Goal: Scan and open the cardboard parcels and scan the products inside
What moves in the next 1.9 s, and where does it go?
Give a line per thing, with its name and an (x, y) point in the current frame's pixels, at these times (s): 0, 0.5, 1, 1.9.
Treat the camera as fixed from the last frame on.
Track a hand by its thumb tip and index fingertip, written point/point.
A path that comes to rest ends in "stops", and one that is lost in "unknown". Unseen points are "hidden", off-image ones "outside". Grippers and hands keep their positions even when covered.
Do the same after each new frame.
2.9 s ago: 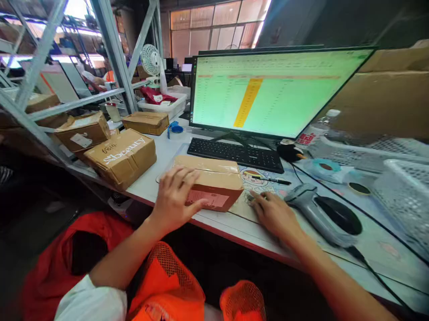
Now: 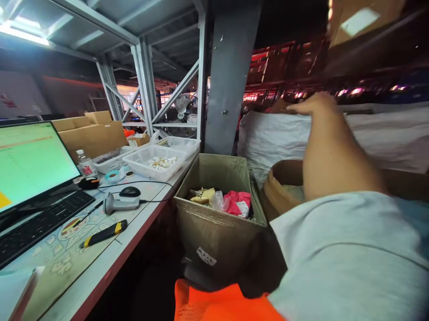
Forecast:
grey barcode scanner: (119, 204) (119, 204) (119, 204) (78, 247)
white product box: hidden hidden outside (16, 280)

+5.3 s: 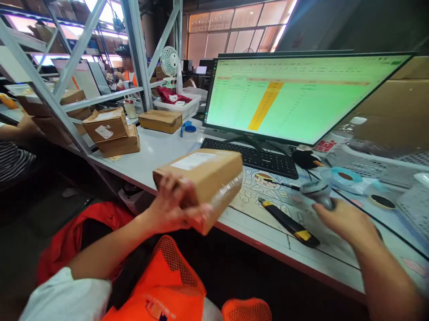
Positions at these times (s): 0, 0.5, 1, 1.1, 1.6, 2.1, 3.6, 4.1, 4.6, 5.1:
sbeauty cardboard parcel: (201, 183) (217, 197) (200, 160) (193, 162) (216, 168) (218, 169) hidden (216, 167) (197, 161) (197, 168)
grey barcode scanner: (319, 193) (314, 187) (308, 181) (309, 193) hidden hidden (320, 217) stops
black and yellow utility knife: (289, 223) (289, 223) (289, 223) (289, 223) (289, 223) (289, 223) (309, 194) (288, 218) (276, 203) (250, 164)
left hand: (194, 215)/(210, 207) (223, 246)/(246, 258) (194, 188)/(196, 150) (186, 171)/(173, 138) (184, 130)/(190, 140) (198, 139)/(193, 139) unknown

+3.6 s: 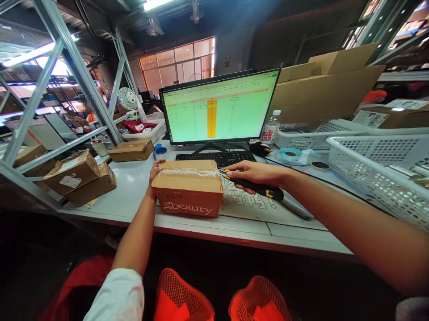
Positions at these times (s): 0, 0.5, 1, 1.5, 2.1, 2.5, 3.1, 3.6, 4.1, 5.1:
sbeauty cardboard parcel: hidden (189, 182) (164, 186) (169, 189) (170, 191) (166, 192) (163, 194) (165, 193) (166, 194) (166, 199)
black and yellow utility knife: (255, 185) (251, 211) (242, 199) (210, 173) (238, 209) (176, 164) (168, 180) (240, 196) (238, 210) hidden
right hand: (225, 175)/(219, 178) (233, 188)/(227, 186) (226, 179)/(222, 179) (193, 163)/(191, 165) (214, 196)/(208, 188) (182, 168)/(180, 162) (183, 178)/(180, 173) (234, 200)/(231, 191) (174, 196)/(171, 187) (168, 194)/(175, 184)

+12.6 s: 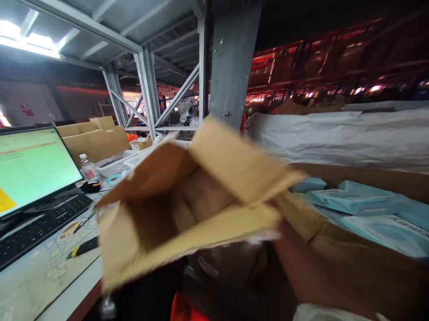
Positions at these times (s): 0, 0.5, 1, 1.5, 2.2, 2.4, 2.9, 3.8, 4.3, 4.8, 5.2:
sbeauty cardboard parcel: (262, 187) (393, 32) hidden hidden hidden hidden hidden hidden hidden hidden hidden
white flat sachet: hidden hidden outside (13, 272) outside stops
white printed card: hidden hidden hidden outside outside outside (4, 271) outside stops
clear bubble wrap bag: outside outside outside outside outside outside outside (50, 265) outside outside outside

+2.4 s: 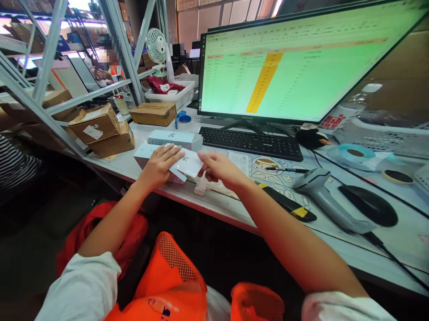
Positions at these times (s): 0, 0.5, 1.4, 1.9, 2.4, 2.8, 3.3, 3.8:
white printed card: (189, 163) (240, 163) (249, 165) stops
small white bottle: (200, 185) (200, 185) (206, 192) (202, 181) (207, 173) (210, 173) (213, 156) (248, 154)
clear bubble wrap bag: (225, 187) (225, 187) (251, 185) (236, 216) (244, 222) (242, 216) (236, 194) (241, 190)
thin pale stick: hidden (173, 198) (190, 179) (196, 169) (205, 156) (203, 154) hidden hidden
left hand: (170, 167)/(184, 155) (182, 195)/(188, 192) (193, 187)/(196, 192) (212, 198)/(216, 195) (228, 188)/(223, 176) (233, 183)/(224, 170) (230, 173)/(218, 166) (236, 169)/(227, 165)
right hand: (198, 155)/(197, 167) (252, 172)/(255, 170) (266, 172)/(255, 173) (245, 217)/(245, 215) (237, 210)/(240, 211) (229, 182)/(229, 188) (243, 171)/(241, 177) (247, 150)/(245, 160)

